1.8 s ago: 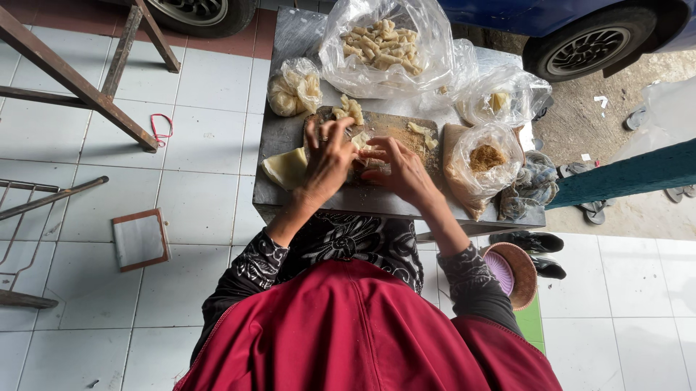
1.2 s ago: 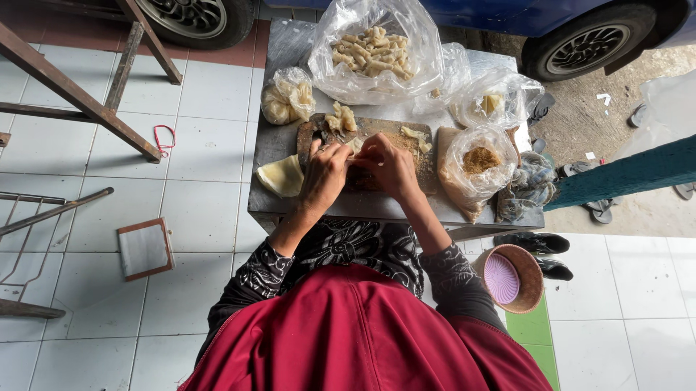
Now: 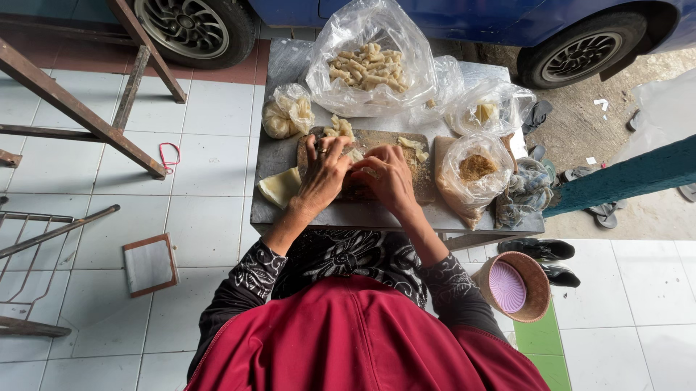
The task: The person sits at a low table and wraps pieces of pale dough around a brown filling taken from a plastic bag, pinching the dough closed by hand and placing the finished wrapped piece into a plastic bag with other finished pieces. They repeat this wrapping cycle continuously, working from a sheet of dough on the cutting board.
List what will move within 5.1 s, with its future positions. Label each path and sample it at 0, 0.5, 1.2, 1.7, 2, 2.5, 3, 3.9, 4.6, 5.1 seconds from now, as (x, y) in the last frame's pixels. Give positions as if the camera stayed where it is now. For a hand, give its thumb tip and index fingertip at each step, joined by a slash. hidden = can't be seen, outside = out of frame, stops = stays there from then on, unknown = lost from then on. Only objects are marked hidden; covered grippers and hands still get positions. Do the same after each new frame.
small rolled dough wrapper: (353, 159) (355, 160) (352, 160) (351, 162) (351, 163) (349, 173) (350, 182) (352, 175) (345, 179) (344, 179)
left hand: (351, 161)/(349, 161) (348, 163)/(347, 160) (348, 167)/(344, 163) (350, 174)/(345, 165) (349, 161)/(345, 160) (346, 180)/(341, 178) (345, 185)/(340, 183) (303, 172)/(296, 161) (343, 190)/(338, 175) (345, 179)/(338, 177)
right hand: (356, 175)/(357, 165) (354, 167)/(358, 153) (354, 172)/(357, 163) (353, 167)/(358, 161) (354, 169)/(358, 161) (351, 187)/(353, 180) (352, 189)/(356, 176) (359, 161)/(363, 157) (362, 182)/(354, 183) (355, 188)/(347, 164)

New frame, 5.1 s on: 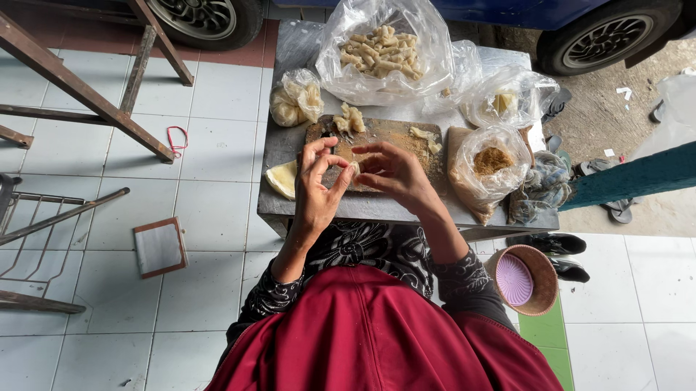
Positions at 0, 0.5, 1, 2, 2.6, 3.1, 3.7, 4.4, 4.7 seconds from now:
stack of pale dough sheets: (282, 178) (282, 178) (282, 178) (293, 178) (357, 161) (364, 170) (338, 186) (313, 180) (336, 182)
left hand: (354, 169)/(347, 166) (350, 175)/(339, 164) (331, 170)/(323, 165) (276, 184)/(266, 161) (314, 168)/(305, 151) (340, 183)/(350, 167) (333, 178)/(334, 189) (291, 176)/(309, 162) (315, 180)/(335, 167)
right hand: (363, 179)/(356, 154) (361, 180)/(365, 156) (355, 173)/(357, 157) (287, 188)/(280, 150) (355, 163)/(359, 139) (365, 171)/(365, 147) (358, 172)/(356, 151) (380, 167)/(365, 155) (353, 193)/(351, 176)

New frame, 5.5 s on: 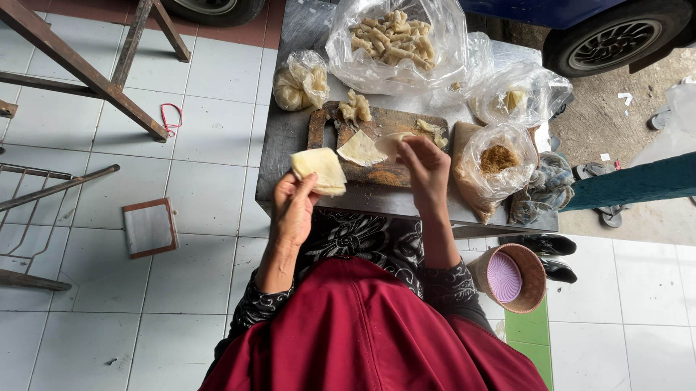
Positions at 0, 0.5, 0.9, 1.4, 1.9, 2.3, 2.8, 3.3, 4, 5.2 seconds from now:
stack of pale dough sheets: (319, 171) (312, 163) (329, 167) (336, 173) (305, 170) (291, 170) (285, 169) stops
thin pale dough wrapper: (393, 144) (362, 157) stops
thin pale dough wrapper: hidden hidden hidden hidden (391, 153) (365, 164) stops
left hand: (313, 176)/(317, 168) (304, 171)/(309, 160) (300, 165)/(318, 156) (310, 169)/(330, 160) (308, 163)/(296, 144) (296, 164)/(276, 137) (353, 175)/(352, 167) (350, 175)/(350, 177) (350, 173)/(350, 168) (356, 175)/(353, 165)
right hand: (399, 147)/(395, 143) (375, 176)/(365, 162) (380, 158)/(381, 146) (334, 183)/(344, 159) (407, 154)/(417, 141) (368, 184)/(367, 173) (387, 158)/(381, 140) (381, 127)/(352, 122) (390, 168)/(364, 148) (388, 144)/(356, 137)

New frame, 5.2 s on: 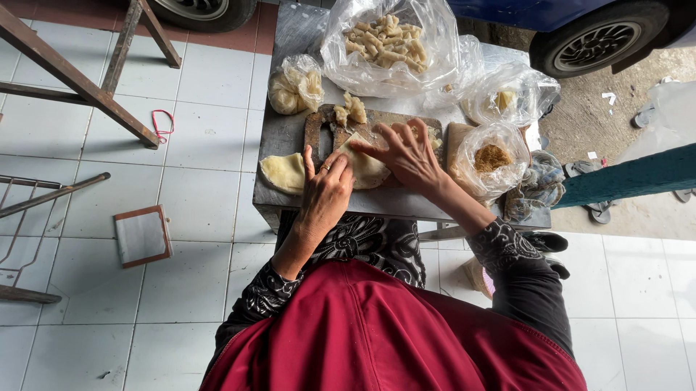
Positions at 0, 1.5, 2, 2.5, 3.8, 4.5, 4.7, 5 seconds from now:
left hand: (351, 178)/(348, 168) (317, 175)/(311, 167) (339, 179)/(326, 178) (337, 177)/(331, 177) (351, 175)/(347, 169) (351, 175)/(348, 171) (350, 176)/(348, 174) (349, 190)/(347, 177)
right hand: (383, 147)/(350, 139) (468, 148)/(473, 135) (479, 134)/(501, 129) (352, 175)/(356, 168) (377, 172)/(396, 151) (372, 168)/(393, 147) (360, 171)/(377, 151) (367, 189)/(360, 170)

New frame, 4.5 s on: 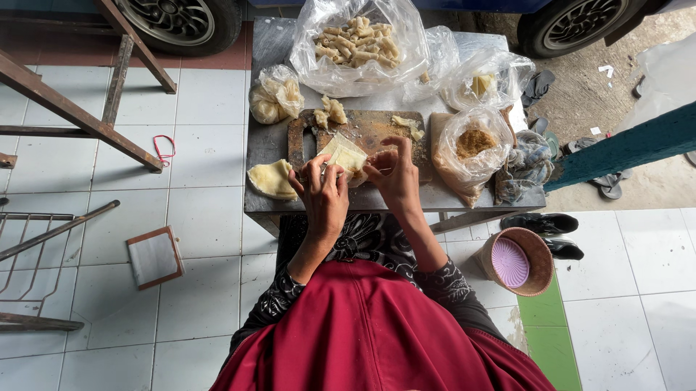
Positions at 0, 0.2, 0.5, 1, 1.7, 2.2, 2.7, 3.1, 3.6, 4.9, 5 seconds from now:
thin pale dough wrapper: (353, 171) (349, 170) (348, 172) (342, 169) (345, 168) (345, 167) (349, 161) (345, 163) (355, 158) (386, 45) (386, 45)
left hand: (344, 176)/(340, 172) (343, 177)/(341, 176) (344, 191)/(341, 178) (344, 175)/(336, 174) (341, 173)/(335, 172) (341, 169)/(336, 168) (341, 168)/(335, 167) (343, 169)/(337, 167) (328, 166)/(324, 149) (335, 174)/(327, 174) (328, 177)/(316, 177)
right hand: (365, 166)/(383, 144) (353, 171)/(367, 149) (361, 188)/(352, 170) (351, 171)/(352, 162) (351, 174)/(354, 164) (347, 171)/(351, 161) (348, 170)/(350, 160) (344, 169)/(349, 159) (344, 158)/(350, 151) (407, 29)/(423, 10) (462, 55)/(477, 48)

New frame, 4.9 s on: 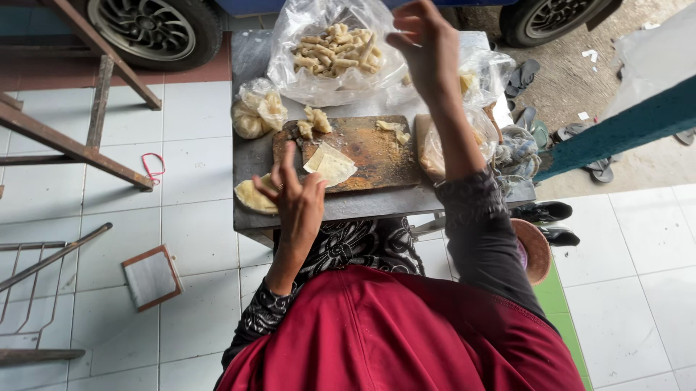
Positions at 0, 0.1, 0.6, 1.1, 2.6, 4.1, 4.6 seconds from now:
left hand: (327, 181)/(318, 182) (319, 185)/(308, 185) (314, 179)/(306, 181) (318, 184)/(308, 186) (318, 174)/(314, 174) (324, 180)/(321, 179) (324, 173)/(325, 162)
right hand: (386, 32)/(401, 13) (443, 55)/(457, 47) (442, 148)/(444, 141) (448, 124)/(460, 120) (355, 167)/(366, 148) (352, 169)/(362, 148) (349, 166)/(357, 145)

